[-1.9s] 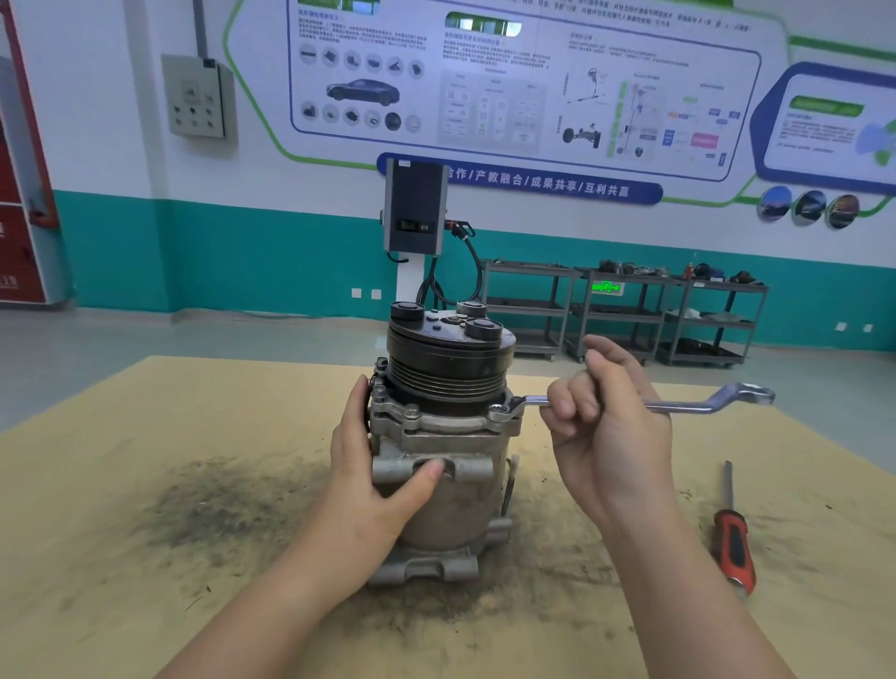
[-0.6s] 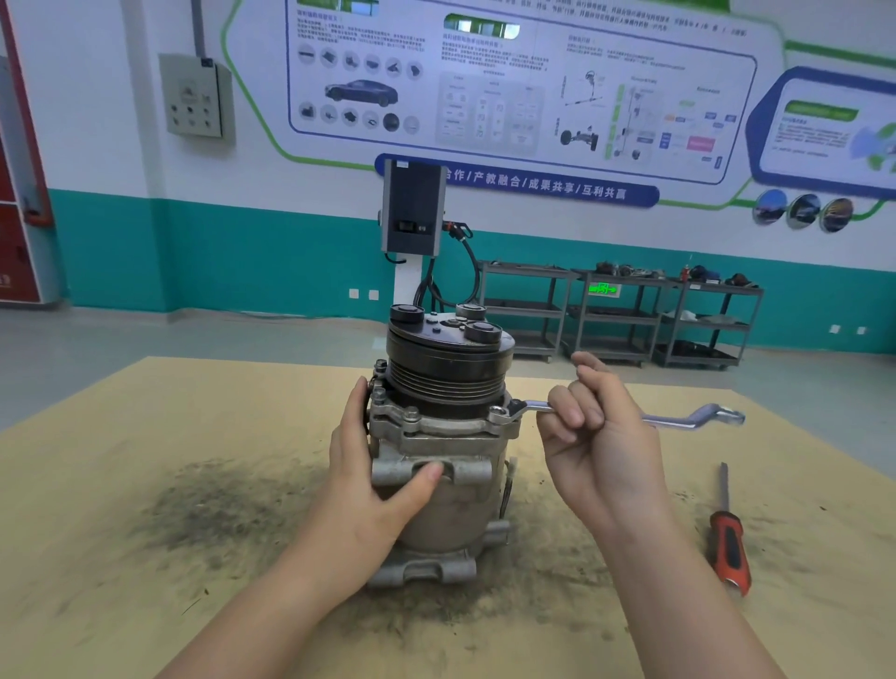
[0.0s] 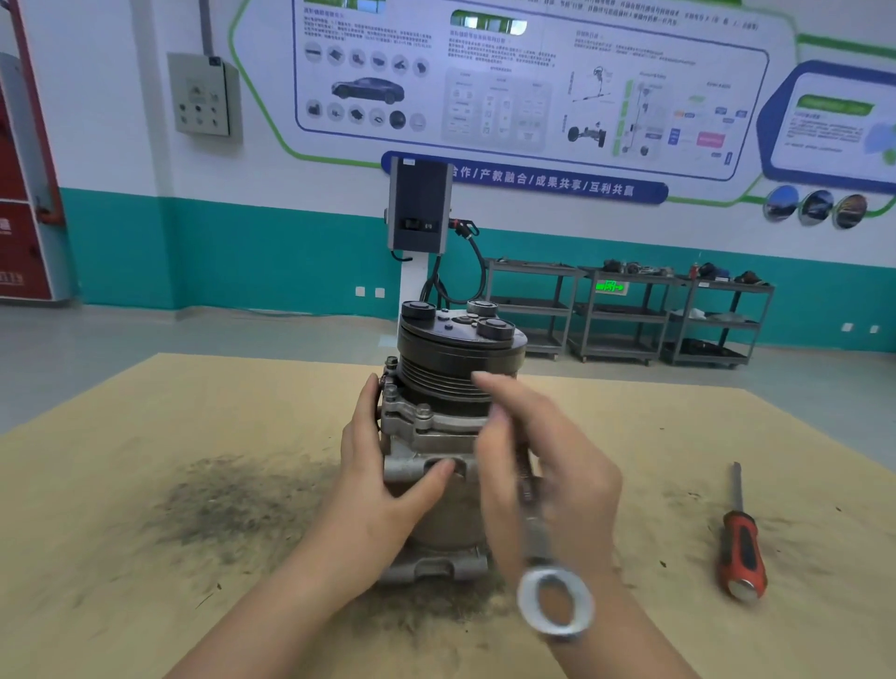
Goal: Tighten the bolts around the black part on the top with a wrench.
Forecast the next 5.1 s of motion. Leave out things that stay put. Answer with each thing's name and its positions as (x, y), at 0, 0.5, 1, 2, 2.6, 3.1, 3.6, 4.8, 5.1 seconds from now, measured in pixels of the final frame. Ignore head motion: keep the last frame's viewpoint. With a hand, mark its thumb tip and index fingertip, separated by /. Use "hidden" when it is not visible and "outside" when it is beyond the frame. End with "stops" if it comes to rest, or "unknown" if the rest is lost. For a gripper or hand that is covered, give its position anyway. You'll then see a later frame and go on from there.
silver offset ring wrench: (532, 511) (664, 418) (650, 474) (666, 464) (673, 423) (671, 430) (690, 428) (689, 411) (657, 401)
left hand: (464, 469)/(379, 366) (460, 468)/(379, 369) (463, 467)/(382, 363) (455, 468)/(376, 368) (454, 474)/(377, 370) (457, 470)/(380, 369) (446, 464)/(380, 369) (561, 450)/(370, 370) (473, 469)/(377, 348)
right hand: (495, 408)/(470, 377) (601, 363)/(596, 341) (598, 374)/(579, 359) (594, 381)/(585, 370) (600, 370)/(599, 355) (595, 375)/(593, 360) (617, 363)/(614, 351) (617, 359)/(614, 342) (596, 364)/(596, 342)

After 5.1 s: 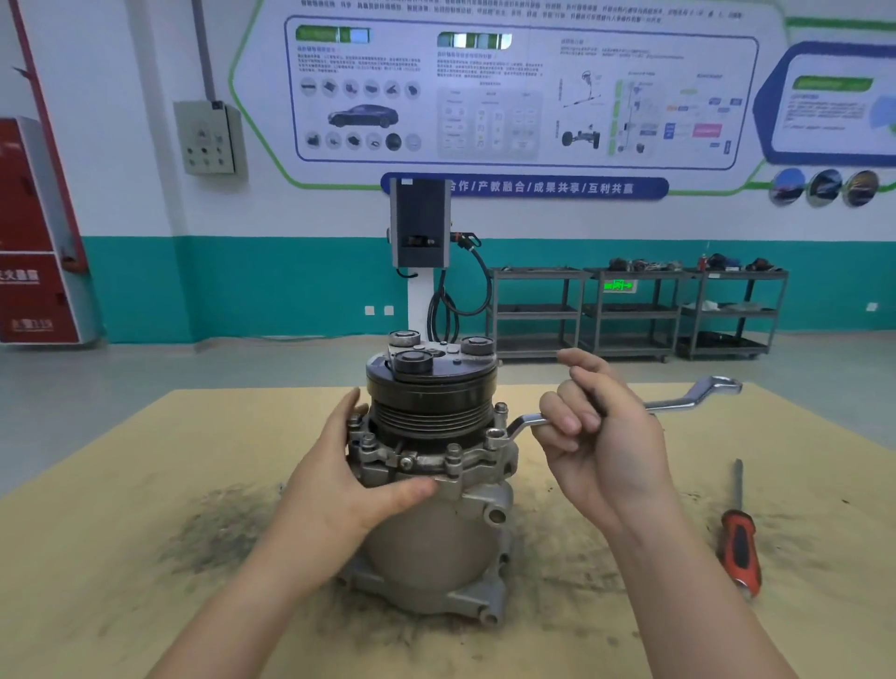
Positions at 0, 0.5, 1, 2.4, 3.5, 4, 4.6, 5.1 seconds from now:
silver offset ring wrench: (623, 410) (636, 456) (625, 343) (615, 382) (592, 454) (601, 373) (636, 409) (619, 385)
metal compressor with black pulley: (434, 473) (441, 456) (446, 441) (444, 443) (446, 452) stops
left hand: (445, 487)/(363, 376) (478, 463)/(400, 391) (453, 443)/(394, 387) (474, 453)/(375, 394) (482, 462)/(379, 400) (477, 468)/(382, 396) stops
right hand: (566, 377)/(561, 358) (583, 379)/(569, 371) (565, 317)/(582, 292) (558, 355)/(561, 348) (539, 363)/(530, 357) (621, 330)/(588, 346) (611, 349)/(568, 414) (605, 330)/(595, 394)

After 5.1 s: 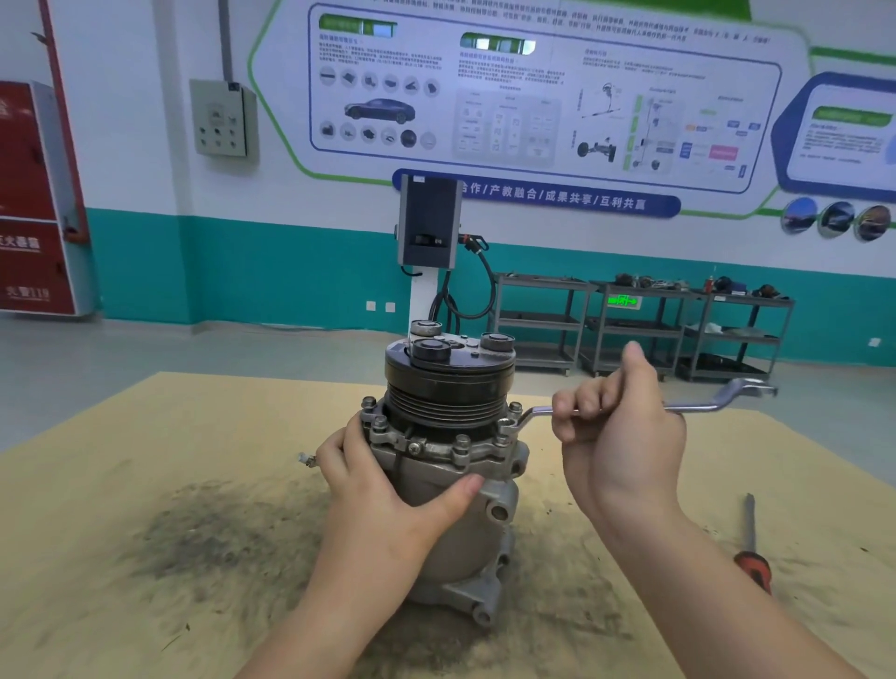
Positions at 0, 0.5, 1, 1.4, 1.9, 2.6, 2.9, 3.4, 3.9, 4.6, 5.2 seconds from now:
silver offset ring wrench: (644, 409) (622, 417) (637, 508) (626, 409) (647, 496) (609, 412) (641, 416) (597, 416) (620, 415) (656, 421) (619, 418)
right hand: (631, 345)/(618, 417) (611, 357)/(614, 416) (585, 374)/(533, 435) (589, 378)/(585, 361) (580, 403)/(561, 404) (568, 389)/(576, 378) (585, 387)/(586, 374) (564, 394)/(567, 380) (578, 383)/(579, 374) (589, 392)/(592, 377) (578, 389)/(580, 377)

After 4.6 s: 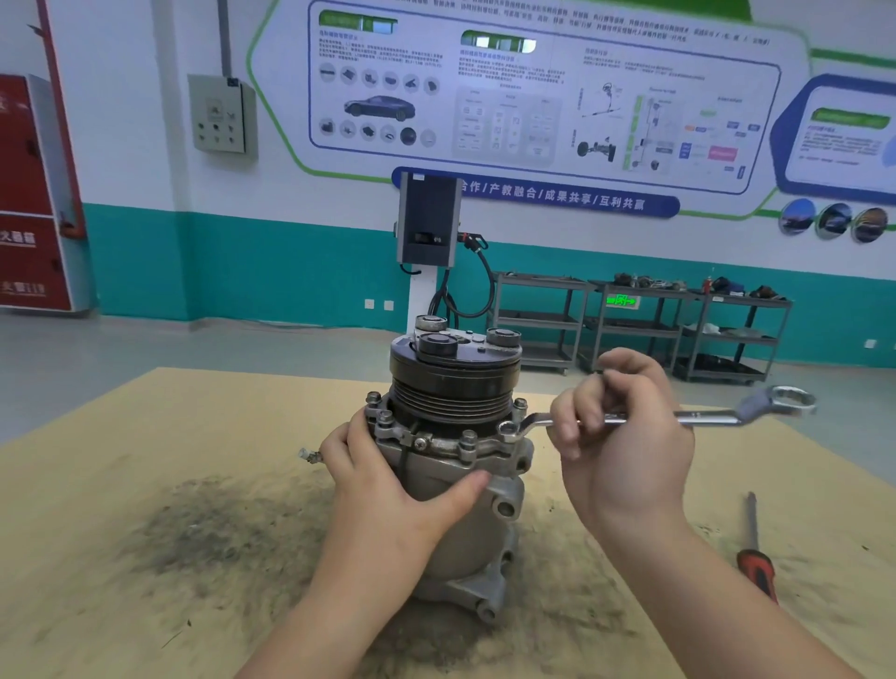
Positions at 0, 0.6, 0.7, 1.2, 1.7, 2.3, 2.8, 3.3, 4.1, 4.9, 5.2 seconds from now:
silver offset ring wrench: (665, 417) (626, 414) (602, 410) (592, 383) (557, 533) (665, 437) (611, 497) (661, 436) (677, 465) (708, 495) (676, 469)
right hand: (597, 388)/(601, 372) (584, 385)/(588, 373) (565, 389)/(566, 373) (552, 366)/(545, 350) (486, 426)/(502, 445) (622, 373)/(628, 367) (568, 392)/(564, 401) (600, 393)/(608, 368) (615, 399)/(610, 382) (636, 402)/(633, 379) (605, 404)/(599, 389)

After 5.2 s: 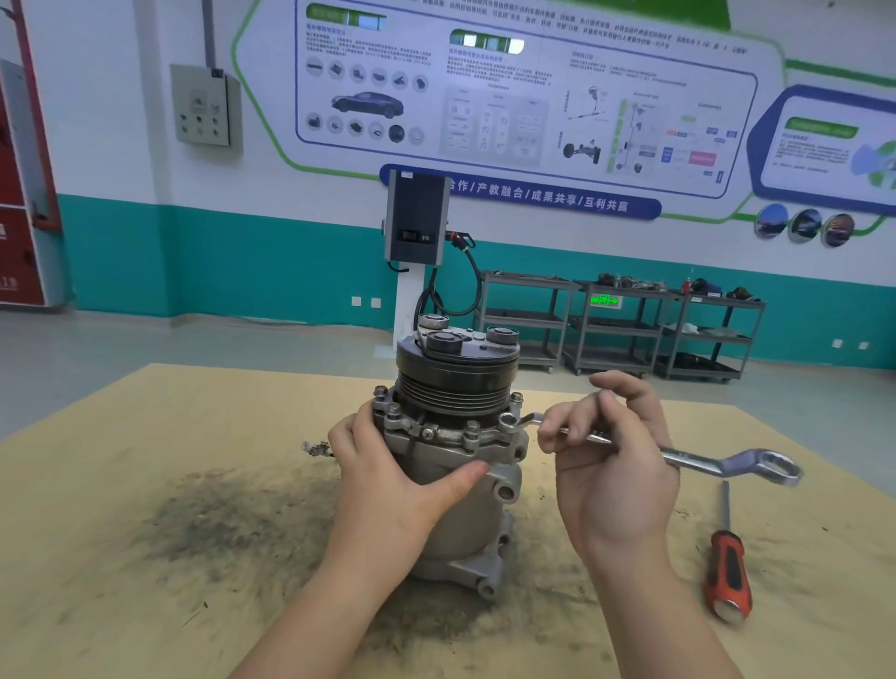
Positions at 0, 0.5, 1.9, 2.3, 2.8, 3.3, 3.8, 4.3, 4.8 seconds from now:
silver offset ring wrench: (658, 454) (631, 484) (673, 448) (662, 436) (643, 514) (683, 445) (597, 533) (672, 447) (592, 535)
left hand: (483, 477)/(386, 386) (485, 476)/(386, 386) (510, 464)/(390, 417) (463, 457)/(404, 371) (463, 463)/(403, 372) (455, 449)/(387, 371) (454, 444)/(388, 368) (451, 444)/(384, 371) (454, 452)/(390, 371)
right hand: (595, 397)/(591, 383) (577, 405)/(557, 398) (620, 400)/(619, 381) (605, 391)/(604, 377) (593, 410)/(576, 398) (610, 394)/(610, 373) (561, 414)/(545, 406) (602, 391)/(604, 370) (549, 415)/(533, 407)

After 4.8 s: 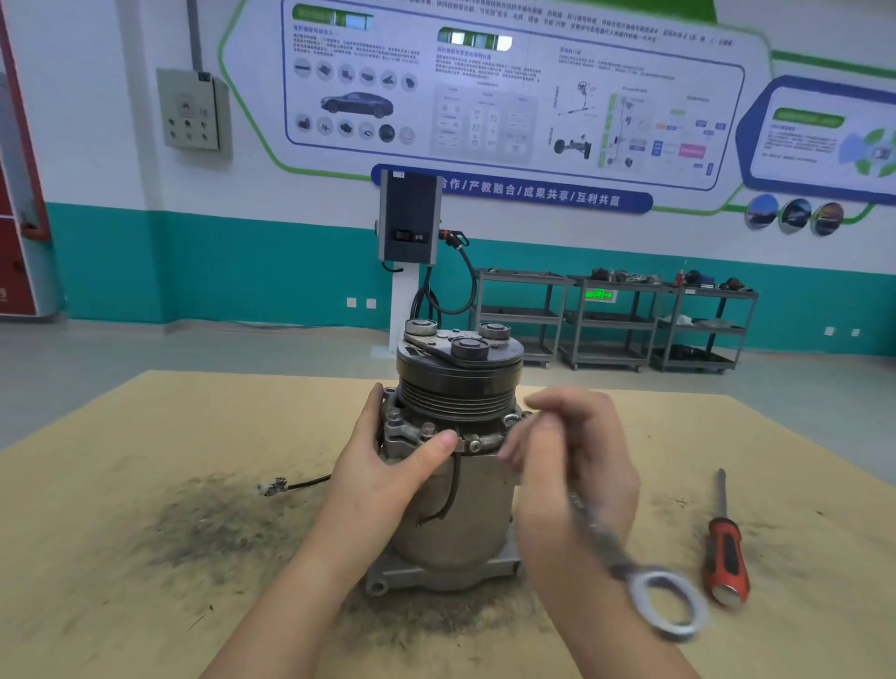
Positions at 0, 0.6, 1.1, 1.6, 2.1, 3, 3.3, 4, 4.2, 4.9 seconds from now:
silver offset ring wrench: (591, 525) (657, 427) (550, 551) (655, 427) (633, 511) (562, 513) (683, 449) (537, 514) (687, 476) (637, 505)
left hand: (454, 449)/(387, 371) (456, 445)/(385, 371) (455, 445)/(390, 374) (453, 444)/(388, 367) (452, 441)/(405, 372) (450, 442)/(414, 379) stops
right hand: (545, 409)/(529, 402) (590, 382)/(598, 373) (503, 428)/(490, 419) (593, 388)/(593, 376) (568, 399)/(558, 389) (500, 408)/(527, 416) (622, 369)/(629, 352) (512, 412)/(505, 402) (608, 390)/(607, 366) (571, 403)/(549, 398)

